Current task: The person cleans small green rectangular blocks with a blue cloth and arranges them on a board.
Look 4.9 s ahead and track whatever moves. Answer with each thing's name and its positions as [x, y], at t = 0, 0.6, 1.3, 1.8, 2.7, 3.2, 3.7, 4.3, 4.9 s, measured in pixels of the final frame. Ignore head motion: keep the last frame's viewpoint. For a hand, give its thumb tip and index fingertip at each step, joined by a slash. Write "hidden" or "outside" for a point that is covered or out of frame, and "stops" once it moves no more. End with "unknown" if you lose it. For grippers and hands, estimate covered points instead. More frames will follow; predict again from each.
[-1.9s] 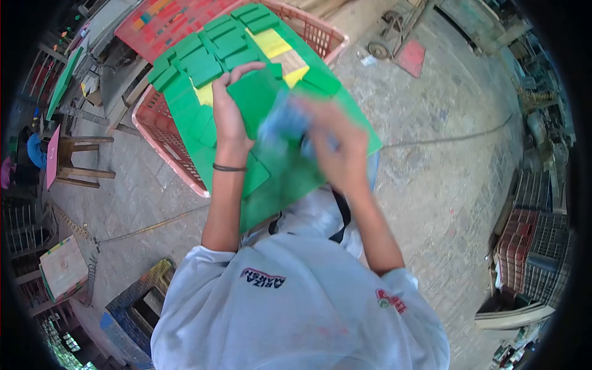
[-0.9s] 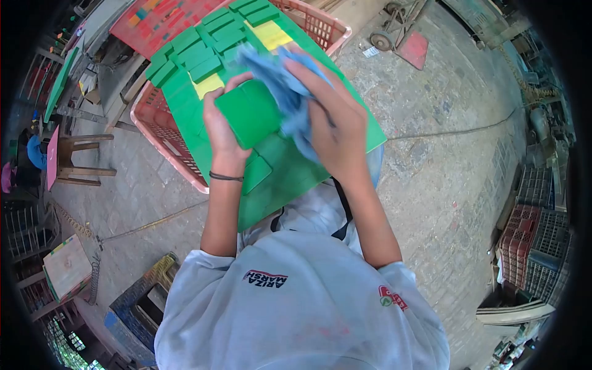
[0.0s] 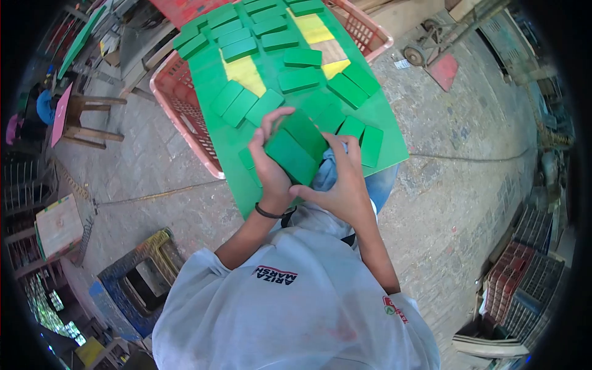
blue cloth: [327, 170] [336, 175] [365, 161] [383, 170] [394, 189] [395, 188] [394, 189] [393, 189] [419, 149]
pair of green blocks: [297, 148] [302, 169] [251, 61] [264, 68] stops
pair of green blocks: [275, 33] [275, 33] [275, 33] [275, 33] [275, 33] [288, 22] [290, 20] [306, 26] [365, 61]
left hand: [259, 127]/[294, 110] [288, 194]/[309, 138] [252, 77]/[240, 48] [265, 86]/[255, 56] [274, 49]/[272, 18] [287, 40]/[282, 9] [303, 37]/[285, 2] [298, 45]/[306, 6] [325, 76]/[368, 28]
right hand: [295, 196]/[323, 132] [315, 197]/[322, 141] [350, 171]/[367, 124] [379, 171]/[391, 139] [398, 182]/[405, 159] [400, 182]/[406, 160] [401, 181]/[406, 162] [400, 182]/[406, 161] [402, 145]/[429, 99]

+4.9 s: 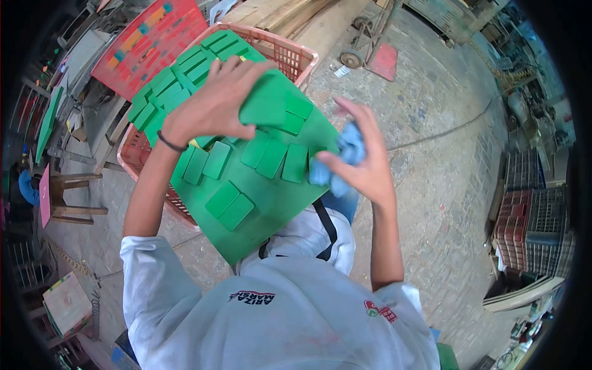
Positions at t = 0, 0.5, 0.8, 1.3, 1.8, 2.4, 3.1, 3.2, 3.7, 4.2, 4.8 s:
blue cloth: [342, 157] [320, 150] [304, 150] [365, 116] [247, 167] [279, 155] [234, 114] [232, 135] [224, 175] [247, 226] [258, 176]
pair of green blocks: [265, 102] [284, 136] [268, 131] [257, 130] [239, 115] [231, 134] [230, 139] [226, 144] [210, 163] [194, 178] [226, 179]
left hand: [247, 122]/[270, 65] [273, 174]/[293, 78] [206, 113]/[254, 81] [207, 100]/[261, 81] [202, 98]/[237, 83] [204, 107]/[244, 94] [205, 112]/[239, 97] [198, 122]/[231, 106] [180, 147]/[208, 127] [167, 166]/[192, 142] [196, 170]/[216, 145]
right hand: [325, 160]/[337, 108] [285, 178]/[305, 113] [269, 168]/[298, 105] [365, 94]/[377, 59] [254, 170]/[242, 139] [293, 146]/[287, 114] [246, 142]/[239, 115] [245, 165]/[235, 143] [250, 187]/[232, 166] [254, 216]/[238, 207] [243, 208]/[247, 144]

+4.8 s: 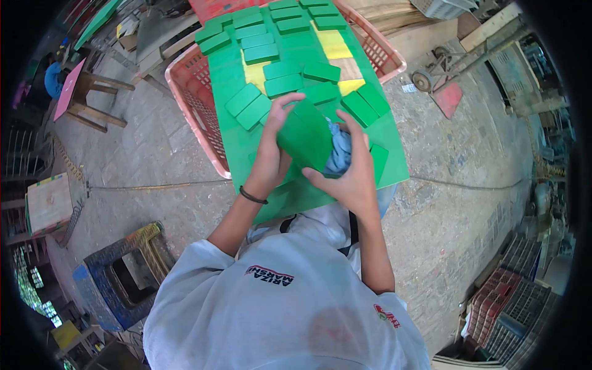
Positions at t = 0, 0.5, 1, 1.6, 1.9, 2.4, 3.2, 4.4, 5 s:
blue cloth: [339, 150] [340, 163] [402, 174] [414, 197] [407, 188] [406, 193] [393, 152] [410, 99] [362, 69]
pair of green blocks: [304, 137] [308, 172] [335, 49] [354, 58] stops
pair of green blocks: [259, 48] [259, 48] [259, 48] [259, 48] [259, 48] [263, 48] [292, 60] [328, 95] [326, 92]
left hand: [283, 114]/[305, 100] [289, 197]/[319, 142] [334, 69]/[331, 35] [315, 48]/[311, 21] [259, 60]/[258, 34] [255, 65]/[253, 36] [250, 51]/[285, 31] [290, 68]/[327, 64] [280, 71]/[325, 67]
right hand: [307, 174]/[341, 114] [323, 201]/[329, 132] [389, 193]/[411, 152] [411, 208]/[427, 182] [407, 199]/[421, 171] [407, 201]/[421, 174] [407, 144]/[411, 122] [376, 122]/[392, 82] [363, 113]/[368, 79]

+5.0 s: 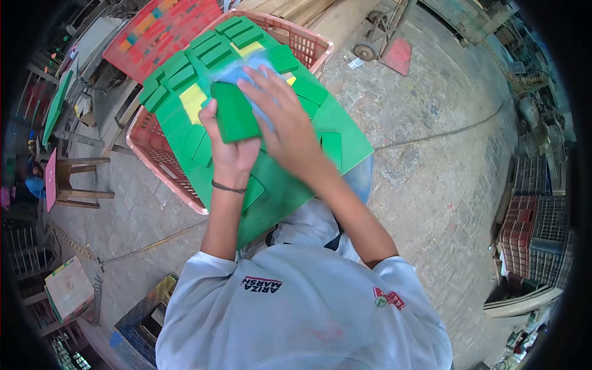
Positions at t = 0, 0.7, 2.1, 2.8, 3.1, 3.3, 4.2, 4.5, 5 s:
blue cloth: [250, 79] [228, 177] [373, 147] [380, 141] [368, 134] [316, 128] [269, 67] [256, 105] [241, 101]
pair of green blocks: [239, 111] [214, 125] [181, 116] stops
pair of green blocks: [153, 94] [153, 94] [153, 94] [158, 93] [156, 84] [193, 91] [256, 115] [230, 101] [228, 96]
left hand: [197, 111]/[229, 90] [181, 124]/[218, 102] [185, 126]/[165, 110] [161, 105]/[144, 86] [162, 99]/[141, 73] [191, 113]/[179, 62] [243, 114]/[255, 63] [215, 108]/[237, 64] [224, 106]/[241, 83]
right hand: [273, 115]/[256, 85] [265, 179]/[237, 161] [393, 149]/[391, 133] [400, 144]/[398, 130] [387, 134]/[385, 121] [327, 123]/[324, 108] [253, 81]/[241, 48] [259, 161]/[246, 141] [248, 149]/[230, 131]

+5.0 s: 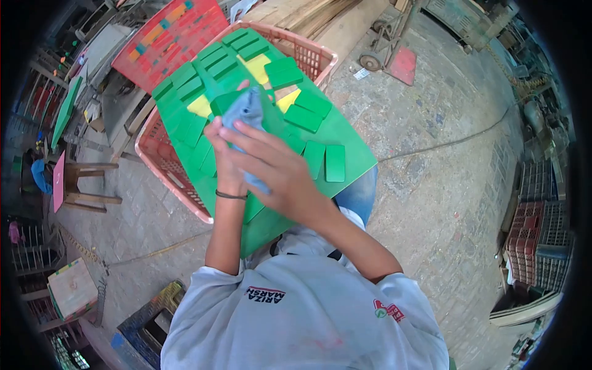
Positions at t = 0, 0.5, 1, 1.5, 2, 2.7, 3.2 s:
blue cloth: [244, 116] [268, 119] [261, 110] [243, 129] [380, 159] [396, 164] [399, 161]
pair of green blocks: [233, 109] [241, 126] [235, 126] [222, 126] [221, 72] [235, 80] [237, 78]
left hand: [229, 119]/[246, 97] [213, 120]/[245, 100] [205, 118]/[236, 97] [193, 118]/[226, 95] [228, 76]/[208, 57] [234, 88]/[218, 68] [236, 95]/[226, 86]
right hand: [251, 163]/[234, 145] [272, 149]/[264, 129] [256, 147]/[253, 122] [259, 165]/[250, 146] [401, 163]/[395, 154] [418, 171]/[413, 163] [424, 169]/[419, 161]

